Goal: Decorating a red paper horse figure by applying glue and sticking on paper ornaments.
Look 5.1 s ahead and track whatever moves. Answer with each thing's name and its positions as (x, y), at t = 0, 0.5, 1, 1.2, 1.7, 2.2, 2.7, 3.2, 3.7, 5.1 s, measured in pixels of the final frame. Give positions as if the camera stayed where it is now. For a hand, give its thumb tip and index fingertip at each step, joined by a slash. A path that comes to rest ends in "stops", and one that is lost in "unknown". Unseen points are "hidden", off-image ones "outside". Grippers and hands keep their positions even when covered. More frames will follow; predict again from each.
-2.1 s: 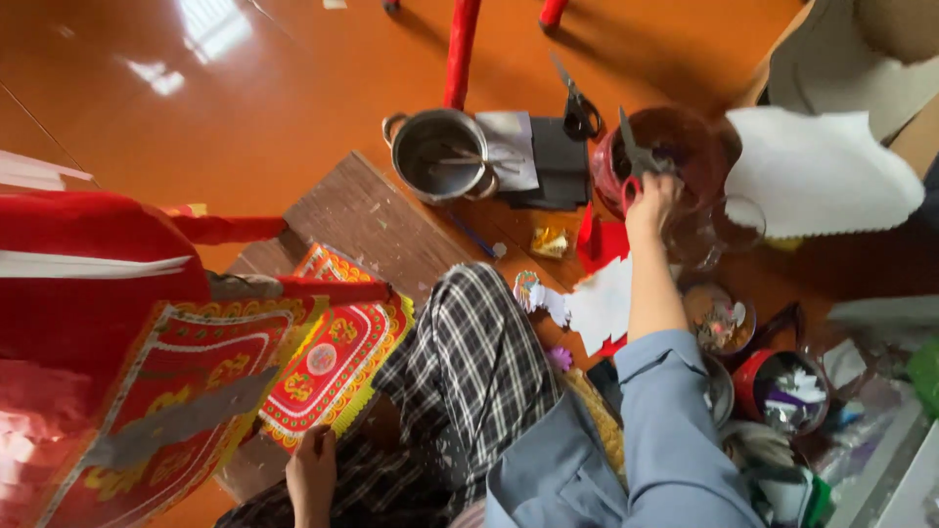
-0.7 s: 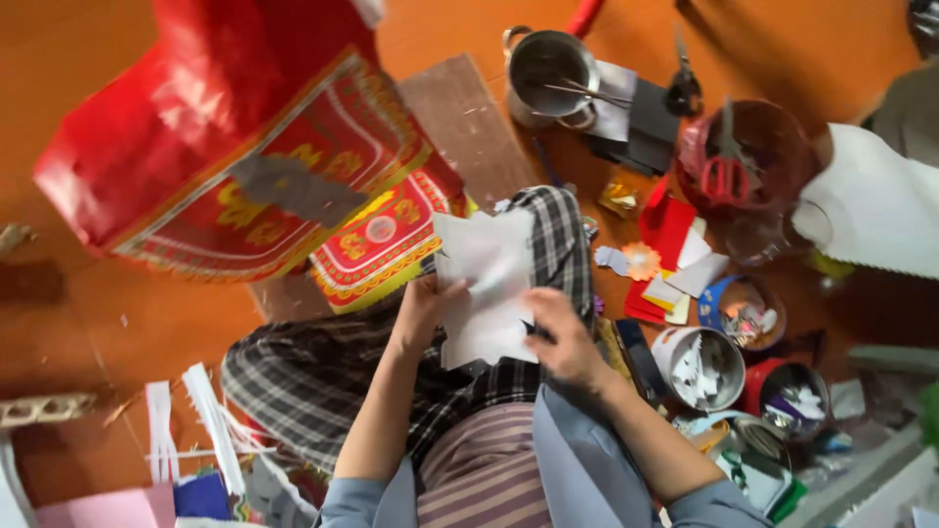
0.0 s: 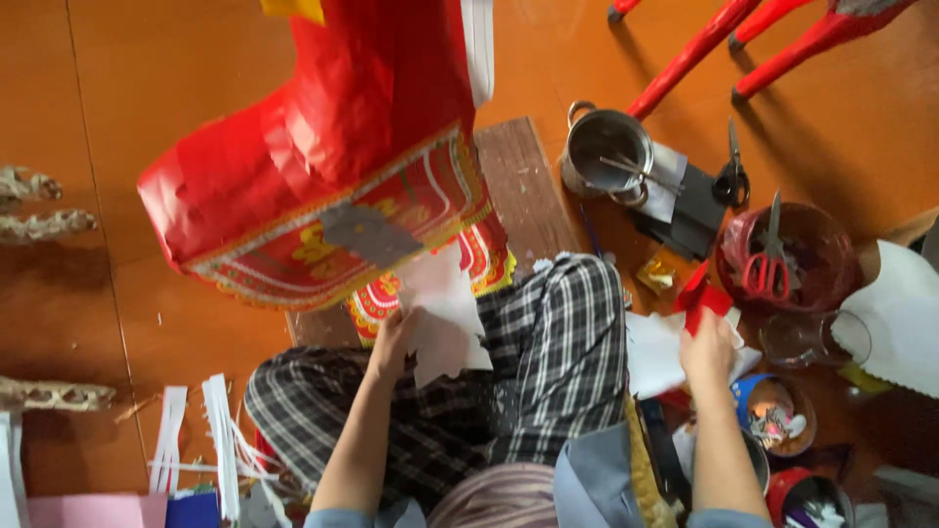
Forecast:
pink and green paper ornament with white back: (440, 315) (430, 307) (429, 304) (427, 299) (432, 287) (422, 282) (428, 290) stops
thin glue stick: (624, 166) (623, 164) (599, 190) (584, 194) (579, 234) (412, 290) (404, 312) (441, 353) (439, 305) (470, 349)
left hand: (419, 308)/(425, 313) (397, 292)/(418, 300) (406, 288)/(413, 285) (417, 294)/(412, 291) (425, 303)/(419, 297) (425, 311)/(422, 302) (419, 314)/(416, 306) (400, 296)/(406, 306) (415, 303)/(406, 314) (403, 291)/(401, 307)
right hand: (677, 324)/(696, 309) (649, 167)/(646, 163) (615, 216)/(612, 203) (594, 224)/(591, 216) (590, 272)/(576, 262) (443, 319)/(429, 296) (397, 321)/(427, 327) (476, 377)/(467, 363) (469, 341)/(461, 324) (508, 377)/(490, 359)

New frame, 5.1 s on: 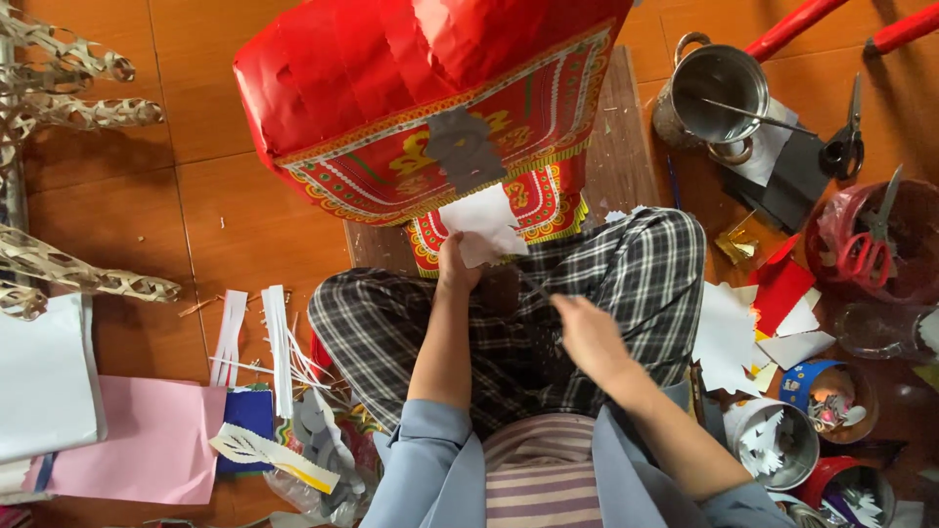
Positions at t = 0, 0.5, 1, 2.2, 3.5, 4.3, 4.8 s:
pink and green paper ornament with white back: (483, 224) (495, 235) (484, 283) (362, 48) (376, 80) (369, 107) (359, 77)
thin glue stick: (540, 289) (726, 117) (714, 139) stops
left hand: (468, 222)/(460, 239) (479, 247)/(478, 253) (432, 297)/(409, 261) (302, 76)/(294, 35) (385, 174)/(304, 52) (376, 181)/(290, 31) (356, 189)/(303, 36)
right hand: (573, 322)/(555, 302) (679, 179)/(690, 156) (505, 286)/(491, 269) (406, 55)/(384, 13) (215, 22)/outside (304, 75)/(315, 20) (402, 150)/(357, 46)

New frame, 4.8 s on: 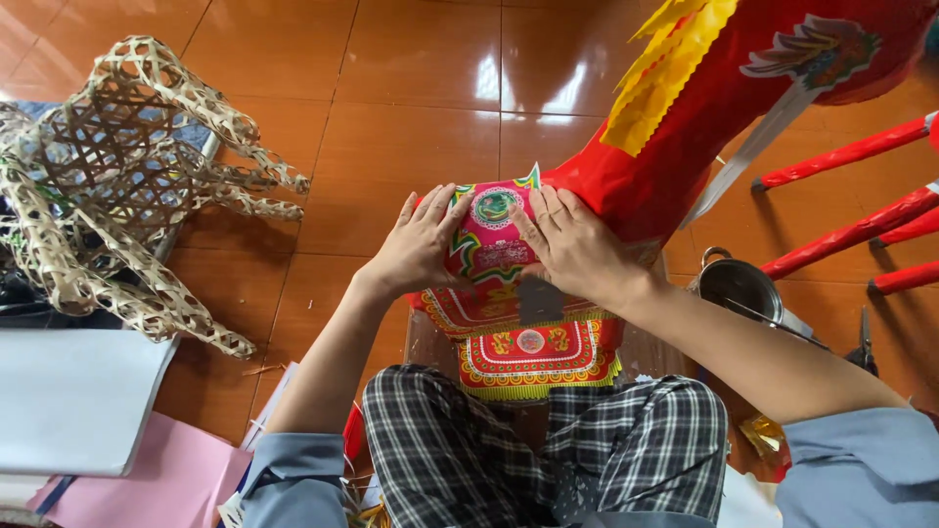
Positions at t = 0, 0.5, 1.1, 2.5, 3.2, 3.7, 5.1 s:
left hand: (471, 295)/(472, 193) (465, 292)/(474, 201) (530, 339)/(522, 299) (557, 327)/(545, 280) (562, 328)/(555, 283) (482, 319)/(473, 289) (486, 313)/(505, 289)
right hand: (516, 275)/(513, 207) (567, 286)/(552, 249) (656, 384)/(652, 363) (570, 335)/(557, 280) (579, 332)/(567, 282) (565, 338)/(554, 288) (562, 314)/(556, 281)

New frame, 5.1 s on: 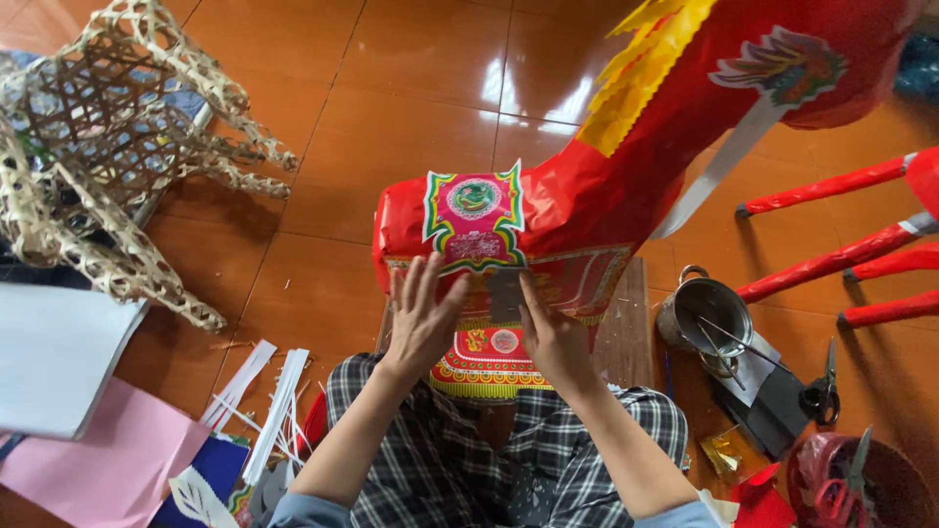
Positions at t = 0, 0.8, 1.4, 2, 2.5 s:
red paper horse with yellow mane: (528, 227) (528, 227) (533, 250) (561, 135) (546, 136)
left hand: (450, 301)/(470, 278) (455, 363)/(468, 347) (585, 351)/(590, 338) (491, 311)/(471, 290) (461, 298)/(450, 272)
right hand: (524, 308)/(519, 273) (606, 350)/(605, 343) (606, 224)/(602, 226) (578, 270)/(596, 252) (549, 285)/(565, 269)

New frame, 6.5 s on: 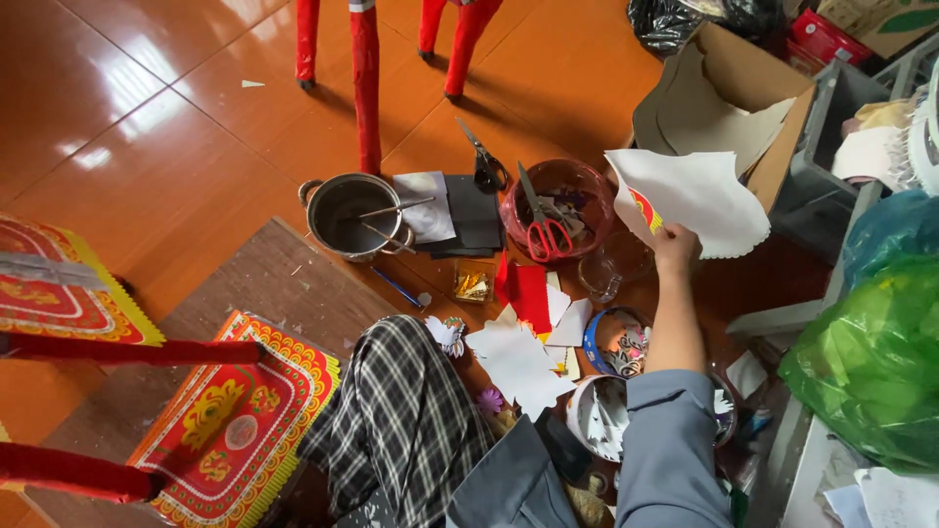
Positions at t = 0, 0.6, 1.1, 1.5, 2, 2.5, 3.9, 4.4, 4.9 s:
thin glue stick: (381, 235) (381, 235) (381, 235) (381, 235) (370, 268) (346, 262) (293, 382) (226, 470) (235, 453)
large scalloped paper ornament with white back: (693, 199) (602, 184) (237, 464) (255, 472) (254, 472) (231, 488) (220, 507) (220, 491) (235, 479)
right hand: (656, 227)/(661, 230) (548, 227)/(548, 226) outside (328, 303)/(333, 306) (379, 290)/(372, 273) (371, 286)/(363, 284) (311, 379)/(306, 378) (251, 455)/(238, 456) (254, 449)/(246, 445)

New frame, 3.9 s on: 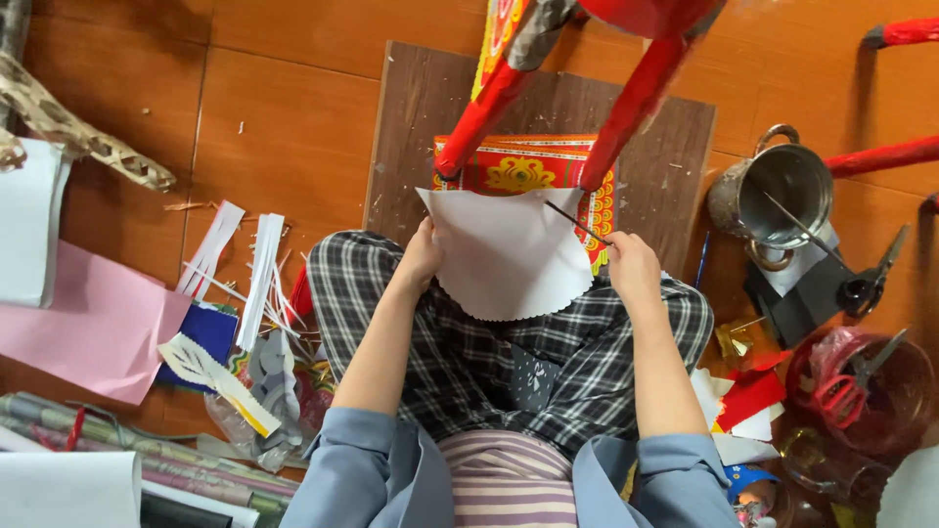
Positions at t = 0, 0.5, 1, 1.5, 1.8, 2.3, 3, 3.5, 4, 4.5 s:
thin glue stick: (580, 224) (487, 214) (516, 219) (467, 218) (480, 232) (481, 235) (523, 285) (596, 229) (584, 203) (588, 201)
large scalloped paper ornament with white back: (509, 252) (498, 234) (509, 238) (519, 232) (529, 225) (519, 214) (517, 232) (506, 250) (517, 248) (515, 245)
left hand: (449, 251)/(441, 212) (447, 239)/(439, 219) (457, 246)/(456, 228) (455, 243)/(454, 233) (460, 240)/(458, 235) (451, 227)/(448, 224) (452, 246)/(453, 228) (435, 276)/(444, 236) (454, 269)/(459, 237) (458, 248)/(457, 236)
right hand: (609, 248)/(605, 241) (524, 235)/(519, 225) (548, 243)/(544, 233) (495, 239)/(488, 232) (507, 250)/(503, 248) (512, 259)/(506, 252) (572, 323)/(561, 312) (637, 242)/(625, 244) (614, 225)/(607, 218) (619, 221)/(613, 217)

